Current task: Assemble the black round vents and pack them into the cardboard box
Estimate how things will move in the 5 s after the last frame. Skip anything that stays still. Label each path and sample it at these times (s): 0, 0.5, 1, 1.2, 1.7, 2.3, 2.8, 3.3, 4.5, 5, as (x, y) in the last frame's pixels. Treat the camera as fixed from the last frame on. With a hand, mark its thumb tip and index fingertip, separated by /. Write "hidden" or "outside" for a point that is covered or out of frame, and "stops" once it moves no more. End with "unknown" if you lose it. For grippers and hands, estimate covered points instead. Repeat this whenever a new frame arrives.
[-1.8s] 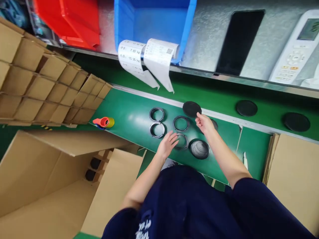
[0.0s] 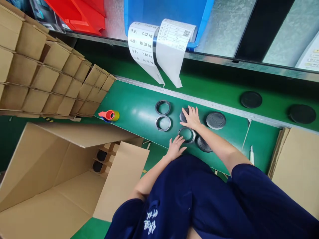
black round vent cover: (251, 100) (215, 92) (212, 105) (191, 126) (191, 142) (186, 149) (185, 134) (188, 135) (99, 150) (109, 144)
assembled black round vent: (204, 143) (204, 143) (204, 143) (204, 143) (204, 143) (204, 143) (204, 143) (203, 139) (109, 139) (112, 136)
left hand: (188, 147)/(187, 142) (177, 133)/(177, 132) (196, 122)/(195, 119) (185, 119)/(194, 119) (181, 133)/(195, 134) (175, 140)/(190, 142) (162, 141)/(170, 142) (191, 149)/(190, 133) (104, 150)/(96, 146) (111, 144)/(108, 142)
right hand: (180, 122)/(183, 108) (207, 95)/(214, 91) (222, 109)/(223, 115) (202, 130)/(203, 128) (203, 138)/(191, 137) (186, 166)/(184, 147) (179, 142)/(183, 126) (192, 140)/(199, 129) (111, 144)/(106, 135) (110, 139)/(110, 134)

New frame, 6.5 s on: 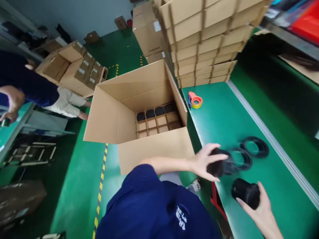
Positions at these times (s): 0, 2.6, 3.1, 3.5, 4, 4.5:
black round vent cover: (216, 163) (142, 123) hidden hidden hidden hidden
assembled black round vent: (246, 193) (152, 121) hidden hidden hidden hidden
left hand: (220, 183)/(229, 158) (156, 124)/(153, 120) unknown

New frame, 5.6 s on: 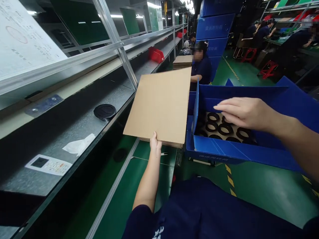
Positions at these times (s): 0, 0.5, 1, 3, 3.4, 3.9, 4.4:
flat cardboard sheet: (160, 106) (165, 115) (169, 121) stops
bunch of black vent rings: (205, 129) (205, 129) (209, 130) (134, 213) outside hidden hidden
bunch of black vent rings: (234, 134) (234, 134) (234, 134) (154, 152) (136, 196) (128, 207) (128, 207)
bunch of black vent rings: (217, 118) (217, 118) (217, 118) (217, 118) (217, 118) (217, 118) (225, 117)
right hand: (222, 117)/(213, 114) (240, 145)/(233, 136) (224, 159)/(214, 139) (143, 187)/(142, 180) (133, 215)/(128, 206) (177, 146)/(176, 146) (237, 117)/(240, 117)

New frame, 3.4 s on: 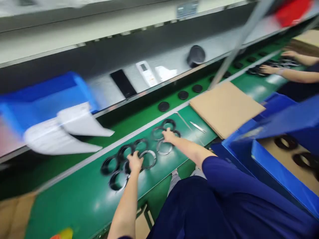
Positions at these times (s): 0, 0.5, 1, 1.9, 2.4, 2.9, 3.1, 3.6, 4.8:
flat cardboard sheet: (292, 163) (292, 163) (292, 163) (292, 163) (292, 163) (292, 163) (292, 163) (292, 163) outside
bunch of black vent rings: (166, 136) (155, 140) stops
bunch of black vent rings: (299, 154) (299, 154) (305, 149) hidden hidden (199, 124) (180, 127) (175, 127) (175, 127)
left hand: (141, 157)/(139, 153) (237, 134)/(238, 129) (230, 163)/(237, 160) (243, 172)/(242, 168) (185, 133)/(181, 126) (164, 140)/(161, 133) (158, 143)/(156, 136) (165, 136)/(160, 130) (229, 166)/(238, 163)
right hand: (164, 144)/(163, 137) (276, 130)/(267, 130) outside unknown

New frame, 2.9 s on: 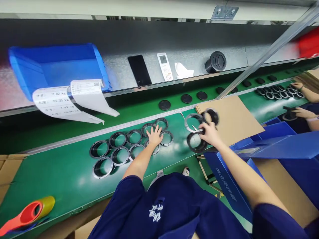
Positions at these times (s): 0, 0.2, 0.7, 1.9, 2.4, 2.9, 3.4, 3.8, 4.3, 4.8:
flat cardboard sheet: (284, 186) (284, 186) (284, 186) outside outside hidden (241, 119) (217, 120) stops
bunch of black vent rings: (201, 129) (182, 127) (177, 127) stops
black round vent cover: (164, 105) (164, 105) (164, 105) (164, 105) (164, 105) (164, 105) (164, 105) (164, 105) (153, 110) (152, 138)
left hand: (162, 136)/(161, 128) (157, 137)/(156, 130) (165, 133)/(162, 125) (219, 176)/(229, 175) (218, 172)/(226, 166) (190, 163)/(196, 159) (155, 156)/(157, 152) (156, 160)/(157, 156) (159, 157)/(156, 157) (140, 136)/(146, 129)
right hand: (197, 132)/(198, 127) (183, 132)/(182, 127) (200, 138)/(198, 134) (295, 169)/(296, 168) unknown

